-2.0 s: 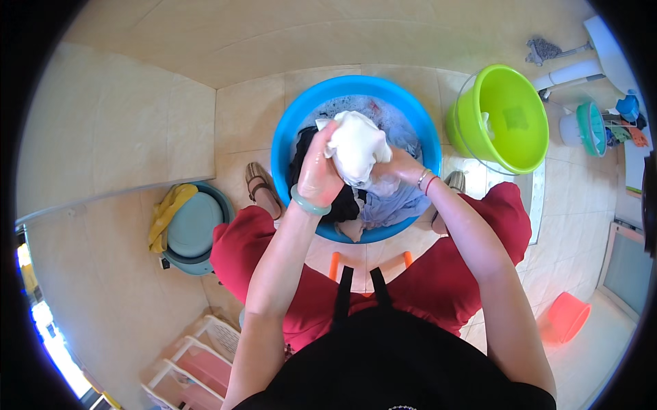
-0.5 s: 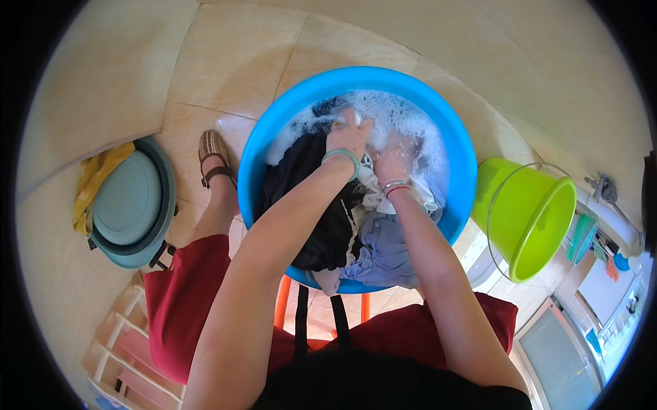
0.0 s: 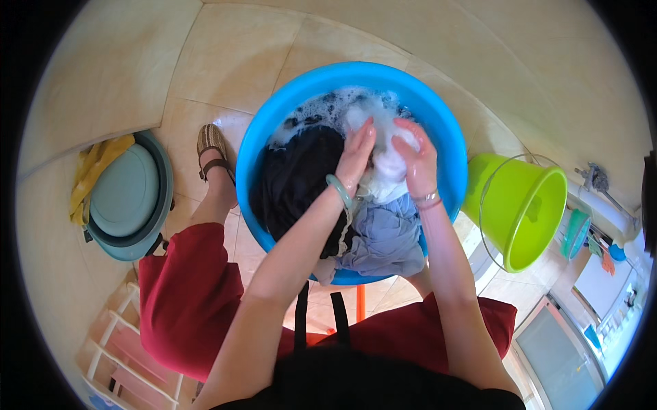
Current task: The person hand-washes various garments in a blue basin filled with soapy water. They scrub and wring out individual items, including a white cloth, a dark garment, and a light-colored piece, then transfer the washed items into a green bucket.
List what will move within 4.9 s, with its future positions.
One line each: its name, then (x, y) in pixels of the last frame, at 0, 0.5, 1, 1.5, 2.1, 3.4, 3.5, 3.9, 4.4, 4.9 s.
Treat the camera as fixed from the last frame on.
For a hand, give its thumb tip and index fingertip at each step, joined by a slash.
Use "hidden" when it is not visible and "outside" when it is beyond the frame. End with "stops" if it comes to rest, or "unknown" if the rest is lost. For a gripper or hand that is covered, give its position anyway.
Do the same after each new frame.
white garment: (386, 162) (385, 193) (384, 203) (394, 201) (400, 196) (406, 193) (402, 189) (390, 185) (396, 171) (361, 141)
left hand: (371, 130)/(372, 122) (376, 199)/(384, 189) (367, 185)/(368, 186) (365, 192)/(373, 194) (375, 191)/(372, 188) (369, 180)/(373, 188) (354, 180)/(356, 185) (364, 185)/(363, 190) (374, 166)/(355, 144) (344, 135)/(341, 123)
right hand: (393, 142)/(396, 125) (352, 220)/(360, 208) (376, 171)/(381, 160) (363, 207)/(368, 209) (368, 186)/(375, 185) (380, 182)/(384, 185) (373, 172)/(379, 175) (376, 167)/(383, 167) (445, 150)/(434, 144) (366, 141)/(381, 131)

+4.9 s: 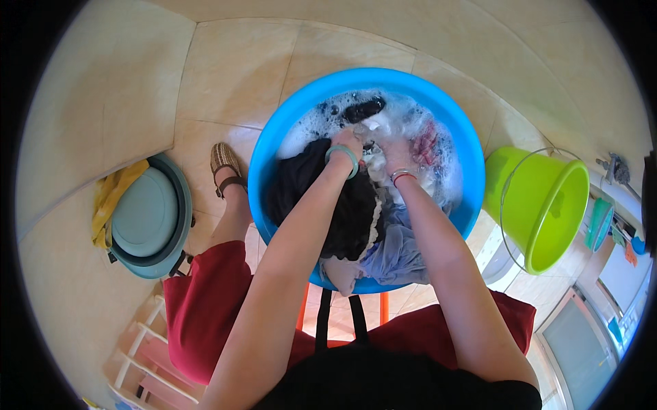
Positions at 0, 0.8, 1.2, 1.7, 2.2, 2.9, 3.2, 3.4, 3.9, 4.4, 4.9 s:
white garment: (376, 143) (380, 210) (383, 211) (386, 194) (388, 183) (384, 201) (388, 194) (388, 209) (389, 187) (384, 198) (390, 191)
left hand: (358, 139)/(354, 127) (369, 182)/(385, 178) (360, 178)/(376, 179) (378, 184)/(383, 184) (359, 177)/(378, 174) (361, 178)/(373, 182) (364, 175)/(376, 178) (359, 178)/(375, 181) (360, 176)/(382, 169) (359, 177)/(371, 178) (365, 173)/(386, 171)
right hand: (380, 144)/(396, 132) (353, 248)/(351, 242) (363, 158)/(371, 164) (362, 195)/(368, 196) (359, 190)/(366, 189) (379, 162)/(383, 162) (364, 220)/(369, 220) (372, 167)/(379, 171) (367, 210)/(372, 212) (373, 147)/(379, 154) (363, 214)/(367, 218)

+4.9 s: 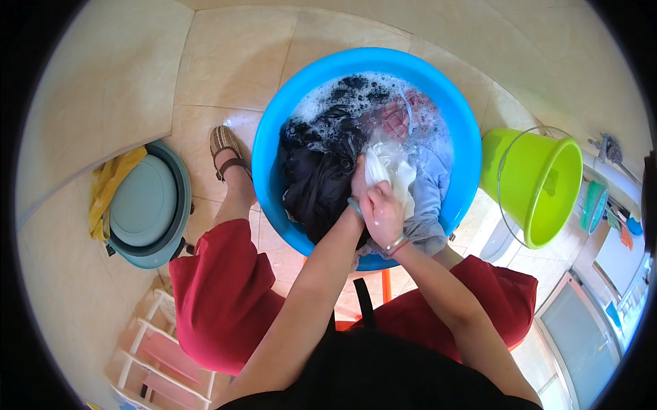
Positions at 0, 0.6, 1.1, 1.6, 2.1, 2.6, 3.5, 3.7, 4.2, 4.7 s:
white garment: (389, 170) (383, 170) (396, 171) (391, 156) (385, 176) (405, 166) (406, 208) (406, 211) (457, 233) (433, 205)
left hand: (363, 154)/(384, 152) (363, 154)/(372, 151) (371, 158)/(373, 160) (369, 150)/(378, 150) (363, 154)/(374, 162) (378, 153)/(364, 149) (395, 192)/(406, 176) (375, 174)/(380, 165) (398, 193)/(380, 166) (372, 159)/(363, 143)
right hand: (364, 192)/(368, 197) (374, 139)/(379, 142) (369, 142)/(372, 146) (371, 159)/(378, 164) (375, 130)/(379, 131) (430, 161)/(431, 156) (443, 214)/(442, 209) (489, 224)/(482, 229) (562, 294)/(552, 291) (525, 218)/(515, 209)

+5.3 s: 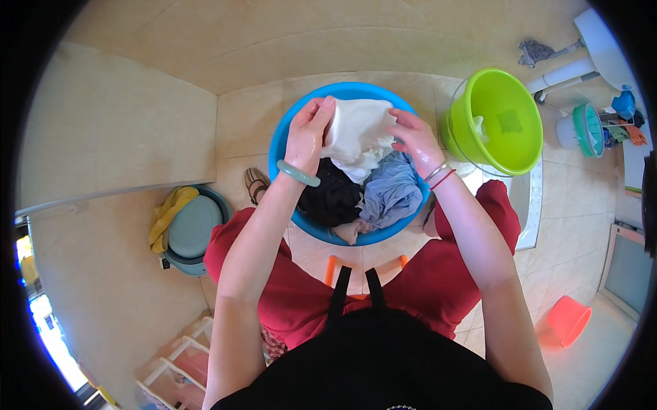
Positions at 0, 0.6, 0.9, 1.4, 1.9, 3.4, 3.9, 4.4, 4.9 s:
white garment: (359, 135) (347, 131) (372, 147) (360, 168) (355, 153) (363, 162) (352, 160) (359, 170) (361, 172)
left hand: (328, 101)/(336, 111) (303, 98)/(305, 103) (330, 130)/(351, 146) (357, 155)/(358, 152) (331, 155)/(326, 146) (363, 156)/(363, 163) (325, 154)/(314, 151) (342, 199)/(341, 189) (338, 171)/(334, 170)
right hand: (388, 125)/(388, 114) (399, 104)/(396, 111) (405, 122)/(393, 124) (378, 169)/(380, 165) (395, 120)/(397, 128) (408, 143)/(403, 141) (384, 203)/(396, 194) (387, 199)/(391, 196) (368, 144)/(376, 141)

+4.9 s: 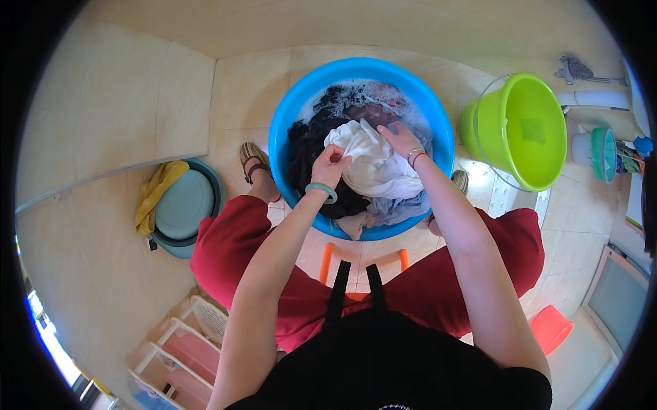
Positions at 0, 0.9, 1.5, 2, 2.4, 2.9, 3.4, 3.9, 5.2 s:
white garment: (372, 160) (359, 152) (397, 147) (398, 156) (389, 152) (367, 160) (362, 162) (346, 160) (364, 148)
left hand: (347, 158)/(343, 156) (403, 174)/(416, 152) (367, 130)/(368, 123) (344, 127)/(345, 121) (318, 137)/(322, 135) (322, 141)/(319, 137) (352, 153)/(353, 144) (402, 169)/(400, 168) (377, 122)/(388, 126)
right hand: (382, 130)/(390, 127) (391, 154)/(387, 147) (422, 139)/(404, 126) (413, 156)/(401, 139) (437, 149)/(414, 138) (354, 189)/(351, 186) (415, 152)/(414, 134) (405, 151)/(404, 141) (382, 148)/(378, 154)

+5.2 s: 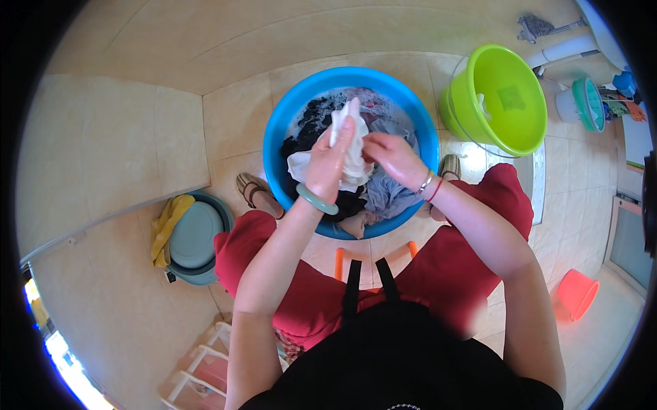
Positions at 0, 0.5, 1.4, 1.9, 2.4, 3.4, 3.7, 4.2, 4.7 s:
white garment: (344, 149) (349, 155) (335, 160) (356, 165) (361, 163) (351, 113) (339, 118) (361, 131) (360, 126)
left hand: (348, 122)/(361, 124) (389, 157)/(399, 147) (372, 152)/(378, 142) (343, 184)/(333, 174) (348, 182)/(337, 154) (326, 118)/(333, 96) (344, 139)/(345, 117) (354, 133)/(350, 124) (350, 120)/(350, 116)
right hand: (361, 146)/(360, 153) (371, 151)/(361, 147) (387, 157)/(390, 150) (410, 164)/(413, 158) (411, 185)/(405, 145) (379, 110)/(371, 84) (362, 139)/(353, 112) (361, 142)/(364, 127) (365, 127)/(365, 116)

